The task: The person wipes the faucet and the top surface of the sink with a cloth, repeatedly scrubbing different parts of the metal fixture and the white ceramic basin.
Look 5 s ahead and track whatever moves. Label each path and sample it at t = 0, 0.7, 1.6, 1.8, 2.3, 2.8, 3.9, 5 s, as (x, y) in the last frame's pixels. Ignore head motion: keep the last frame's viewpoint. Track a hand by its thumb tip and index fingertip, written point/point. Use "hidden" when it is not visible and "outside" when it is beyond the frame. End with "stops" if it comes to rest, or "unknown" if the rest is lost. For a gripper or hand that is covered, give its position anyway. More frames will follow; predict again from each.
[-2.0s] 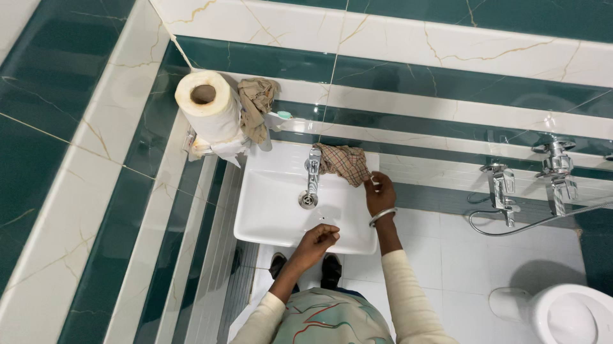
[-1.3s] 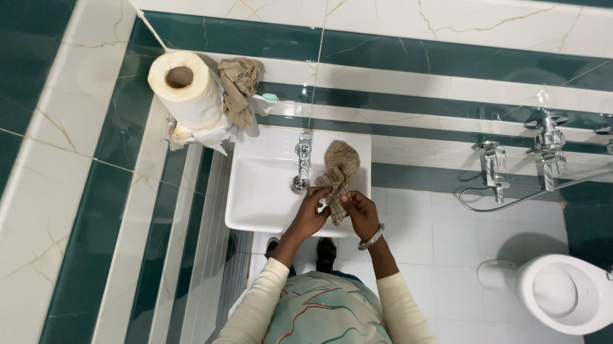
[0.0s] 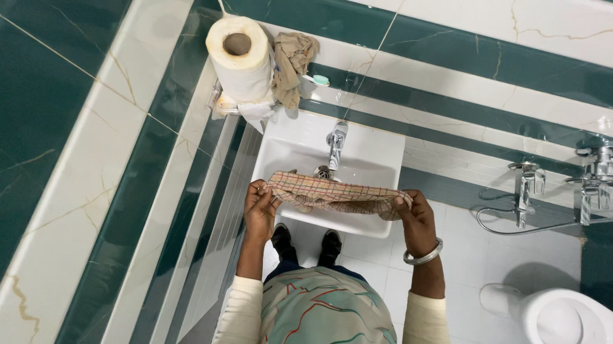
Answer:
beige plaid cloth: (333, 193) (330, 198) (317, 208) (313, 197) (320, 173) (340, 131) (339, 133) (334, 140)
left hand: (268, 191)/(266, 186) (324, 223)/(318, 215) (293, 198)/(302, 191) (283, 191)/(292, 179) (284, 153)/(292, 148) (332, 136)/(329, 123) (338, 115)/(338, 111) (338, 113)/(339, 117)
right hand: (398, 198)/(395, 197) (355, 211)/(358, 206) (343, 201)/(348, 192) (352, 199)/(359, 196) (354, 161)/(364, 150) (336, 143)/(338, 124) (341, 128)/(342, 111) (343, 120)/(340, 119)

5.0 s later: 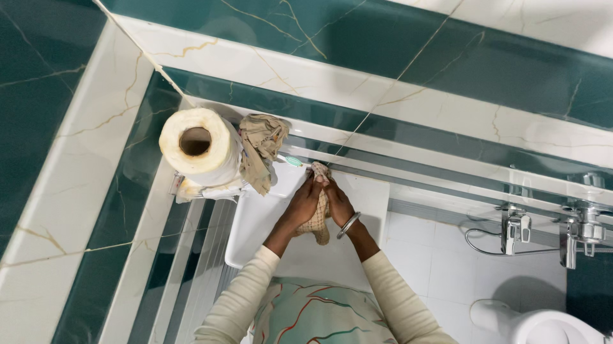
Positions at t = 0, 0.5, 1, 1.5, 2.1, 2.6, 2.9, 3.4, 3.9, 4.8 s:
beige plaid cloth: (317, 203) (318, 205) (319, 187) (321, 203) (319, 218) (323, 207) (324, 213) (322, 216) (323, 212) (314, 221)
left hand: (320, 179)/(322, 177) (316, 219)/(312, 202) (316, 191)/(315, 177) (312, 217)/(311, 197) (315, 230)/(314, 210) (317, 206)/(314, 178) (314, 221)/(311, 193) (313, 216)/(314, 185) (317, 215)/(309, 188) (309, 223)/(310, 204)
right hand: (326, 182)/(323, 173) (321, 222)/(324, 205) (323, 190)/(324, 182) (320, 214)/(321, 202) (320, 231)/(319, 224) (323, 206)/(322, 187) (322, 225)/(321, 206) (324, 212)/(327, 192) (325, 215)/(325, 198) (320, 224)/(319, 211)

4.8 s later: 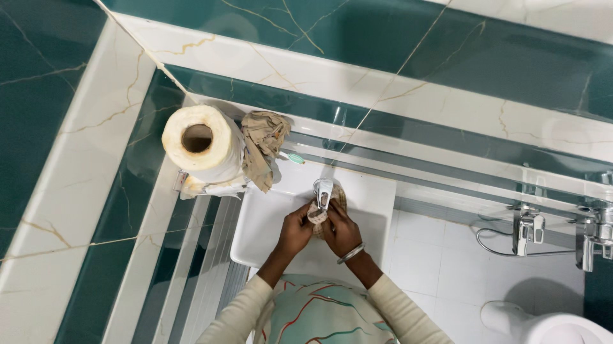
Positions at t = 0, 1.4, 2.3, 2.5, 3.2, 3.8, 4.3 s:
beige plaid cloth: (321, 216) (320, 198) (323, 201) (327, 196) (332, 194) (330, 202) (333, 203)
left hand: (315, 218)/(317, 199) (315, 207)/(317, 186) (327, 169)/(326, 165) (329, 183)/(327, 172) (326, 192)/(326, 171) (323, 209)/(315, 188) (322, 205)/(316, 181)
right hand: (326, 219)/(326, 206) (319, 220)/(320, 201) (328, 178)/(328, 170) (330, 188)/(329, 182) (327, 201)/(331, 190) (324, 217)/(325, 209) (324, 211)/(324, 191)

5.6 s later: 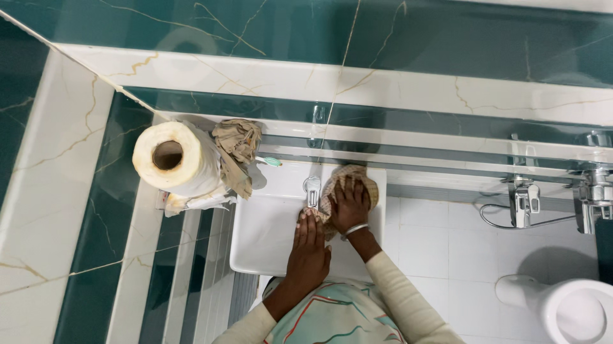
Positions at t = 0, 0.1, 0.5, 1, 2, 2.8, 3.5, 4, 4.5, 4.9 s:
beige plaid cloth: (337, 196) (335, 194) (350, 199) (341, 189) (337, 187) (360, 183) (358, 182) (352, 211) (365, 225) (321, 222)
left hand: (328, 249)/(317, 219) (330, 243)/(323, 215) (337, 234)/(335, 207) (334, 230)/(332, 205) (339, 212)/(336, 197) (352, 197)/(351, 183) (366, 195)/(359, 179) (373, 234)/(375, 211) (358, 233)/(363, 222) (314, 221)/(311, 214)
right hand: (333, 200)/(345, 181) (320, 199)/(321, 176) (349, 200)/(362, 183) (335, 197)/(339, 176) (341, 191)/(338, 172) (356, 196)/(354, 178) (363, 189)/(371, 172) (376, 221)/(383, 211) (376, 238)/(382, 229) (330, 230)/(327, 213)

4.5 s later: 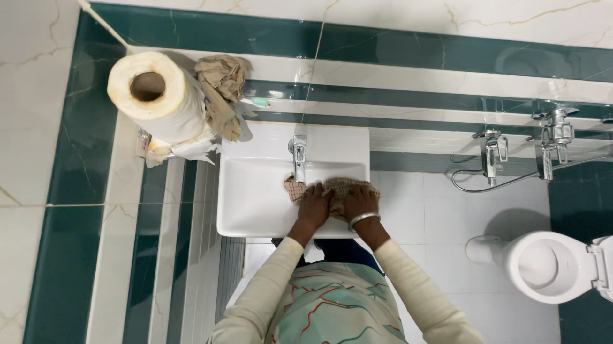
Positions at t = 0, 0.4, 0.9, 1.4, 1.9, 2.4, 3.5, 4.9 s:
beige plaid cloth: (335, 193) (293, 193) (295, 198) (274, 188) (331, 213) (270, 198) (322, 192) (245, 209)
left hand: (329, 201)/(333, 191) (286, 191)/(283, 184) (320, 202)/(317, 201) (271, 190)/(264, 173) (323, 214)/(321, 206) (268, 204)/(258, 196) (329, 202)/(327, 188) (259, 215)/(241, 210)
right hand: (346, 204)/(351, 196) (302, 201)/(299, 185) (325, 211)/(327, 207) (279, 199)/(270, 172) (338, 203)/(335, 202) (291, 213)/(279, 190) (336, 209)/(341, 200) (262, 213)/(252, 205)

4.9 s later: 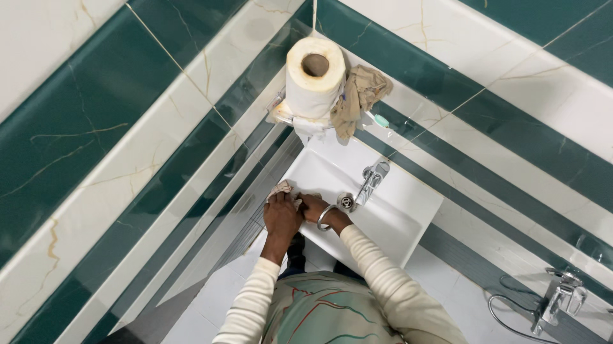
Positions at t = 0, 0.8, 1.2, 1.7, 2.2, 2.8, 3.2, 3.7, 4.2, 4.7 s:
beige plaid cloth: (290, 196) (316, 163) (285, 191) (303, 168) (309, 160) (295, 196) (286, 192) (320, 178) (325, 211) (268, 207)
left hand: (300, 207)/(289, 195) (318, 173)/(318, 159) (290, 206)/(277, 188) (302, 179)/(297, 161) (322, 179)/(322, 165) (305, 215)/(301, 205) (284, 206)/(286, 184) (331, 195)/(328, 177) (336, 233)/(332, 219) (287, 228)/(276, 208)
right hand: (300, 208)/(295, 197) (324, 169)/(324, 161) (292, 198)/(290, 186) (308, 172)/(309, 161) (326, 172)/(324, 166) (308, 209)/(306, 205) (291, 197)/(291, 181) (332, 184)/(334, 178) (344, 233)/(354, 225) (289, 215)/(282, 200)

